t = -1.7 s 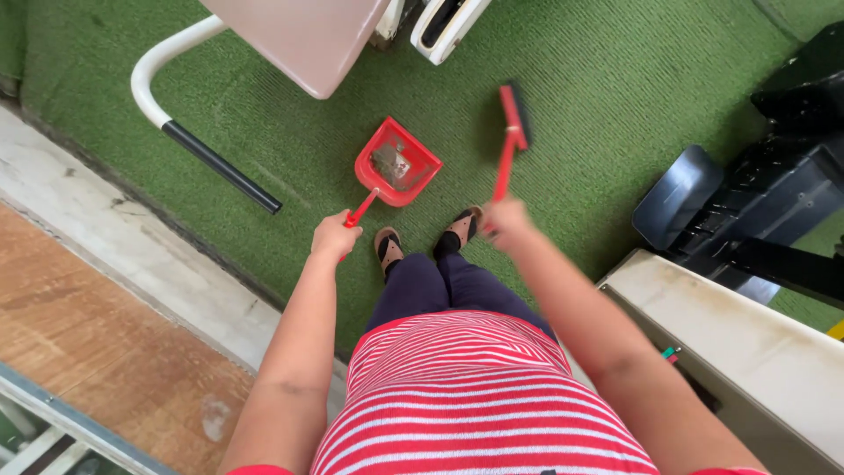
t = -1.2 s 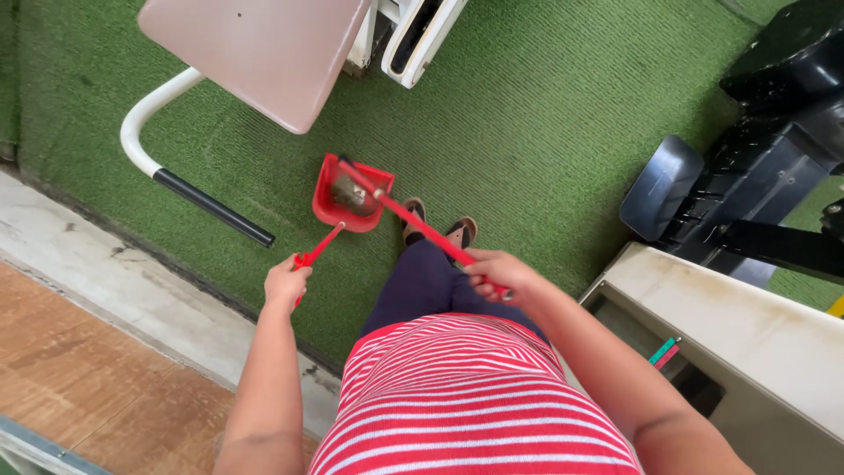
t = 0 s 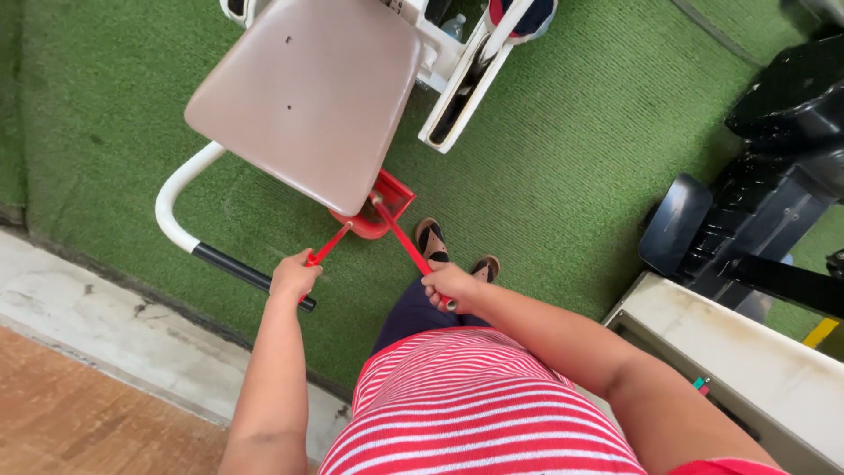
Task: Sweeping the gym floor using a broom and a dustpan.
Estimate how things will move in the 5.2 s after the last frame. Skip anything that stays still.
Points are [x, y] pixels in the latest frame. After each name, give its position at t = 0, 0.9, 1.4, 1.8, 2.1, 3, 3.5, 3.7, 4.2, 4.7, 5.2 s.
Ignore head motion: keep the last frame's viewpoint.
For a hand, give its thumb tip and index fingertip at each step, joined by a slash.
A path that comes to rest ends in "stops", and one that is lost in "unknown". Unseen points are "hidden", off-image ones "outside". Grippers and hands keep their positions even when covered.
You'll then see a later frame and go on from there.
red broom with black bristles: [400, 234] [443, 227] [571, 188] [706, 71] [683, 49] [749, 31] [726, 80] [660, 118] [776, 82] [746, 129] [593, 212]
red long-handled dustpan: [374, 211] [388, 215] [462, 200] [512, 163] [524, 145] [551, 129] [604, 96] [602, 96] [612, 103] [603, 128] [575, 152]
left hand: [320, 267]/[309, 247] [348, 280]/[342, 265] [404, 255]/[402, 240] [460, 232]/[449, 215] [483, 216]/[466, 202] [506, 199]/[487, 187] [561, 159]/[550, 146] [556, 156]/[547, 141] [557, 159]/[543, 141] [546, 157]/[539, 144] [514, 158]/[507, 148]
right hand: [425, 279]/[422, 270] [478, 264]/[471, 249] [600, 248]/[593, 227] [717, 110]/[717, 116] [646, 114]/[648, 109] [784, 84]/[767, 72] [698, 115]/[698, 117] [671, 177]/[664, 163] [805, 151]/[788, 142] [703, 163]/[705, 160] [587, 282]/[588, 264]

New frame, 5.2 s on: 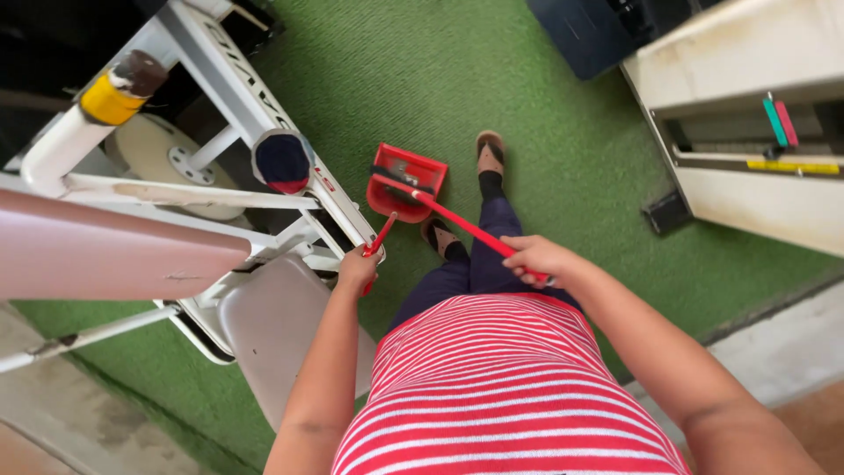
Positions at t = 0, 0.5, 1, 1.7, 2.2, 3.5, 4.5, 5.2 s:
red broom with black bristles: [451, 218] [617, 181] [506, 222] [653, 210] [518, 227] [616, 280] [688, 262] [679, 296]
red long-handled dustpan: [404, 186] [442, 189] [460, 188] [483, 190] [490, 195] [570, 262] [583, 277] [571, 276]
left hand: [380, 254]/[374, 249] [399, 254]/[391, 243] [410, 241]/[407, 228] [421, 239]/[416, 223] [435, 244]/[429, 227] [526, 305]/[518, 296] [537, 331]/[531, 311] [545, 330]/[538, 311]
right hand: [508, 266]/[503, 235] [619, 237]/[629, 223] [499, 287]/[516, 260] [648, 270]/[655, 254] [495, 283]/[516, 259] [590, 344]/[599, 319] [675, 313]/[675, 294] [724, 374]/[714, 340]

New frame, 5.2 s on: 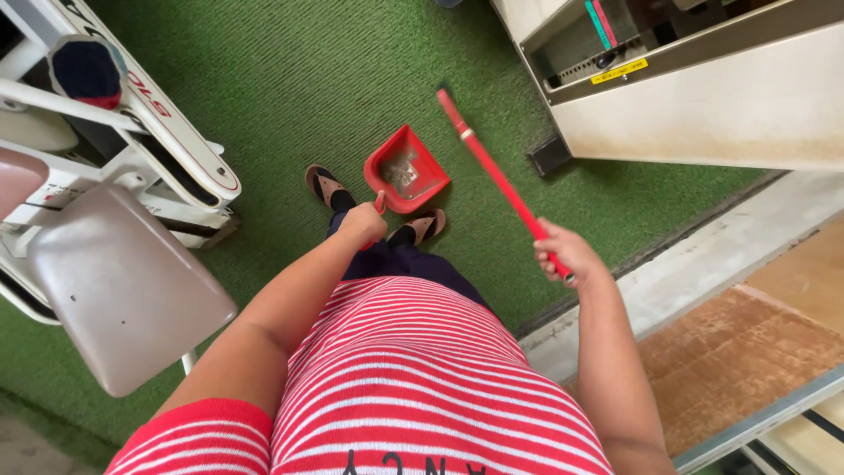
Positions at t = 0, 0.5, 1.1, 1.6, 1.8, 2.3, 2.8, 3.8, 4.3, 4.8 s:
red broom with black bristles: [494, 173] [472, 191] [511, 153] [443, 210] [439, 207] [452, 65] [340, 79] [398, 147] [453, 194] [482, 213]
red long-handled dustpan: [404, 172] [407, 172] [410, 173] [406, 163] [403, 159] [324, 79] [277, 39] [423, 162] [474, 234] [519, 242]
left hand: [376, 230]/[375, 214] [380, 235]/[378, 216] [379, 235]/[375, 216] [387, 229]/[381, 216] [372, 219]/[362, 205] [298, 142]/[290, 131] [242, 101]/[249, 66] [407, 164]/[413, 187] [446, 221]/[448, 232] [454, 249]/[457, 256]
right hand: [534, 246]/[535, 221] [468, 262]/[483, 235] [530, 233]/[540, 208] [451, 274]/[466, 248] [456, 279]/[467, 251] [453, 128]/[476, 114] [327, 156]/[354, 134] [357, 191]/[363, 192] [450, 252]/[444, 233] [467, 260]/[445, 268]

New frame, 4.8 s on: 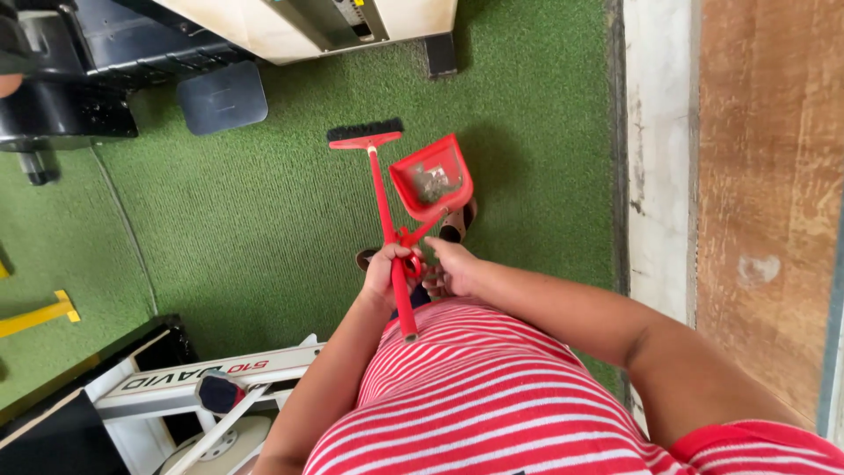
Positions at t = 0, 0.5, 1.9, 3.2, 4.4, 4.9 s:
red broom with black bristles: [382, 208] [412, 183] [357, 75] [429, 207] [410, 212] [429, 160]
red long-handled dustpan: [433, 181] [456, 143] [459, 130] [467, 178] [462, 181] [534, 199]
left hand: [403, 249]/[412, 249] [428, 232]/[438, 224] [356, 101]/[354, 105] [427, 246]/[419, 223] [407, 251]/[406, 232] [425, 194]/[424, 187]
right hand: [426, 238]/[421, 262] [437, 200]/[430, 215] [457, 221]/[462, 224] [486, 244]/[495, 252] [468, 259]/[471, 255] [530, 290]/[535, 279]

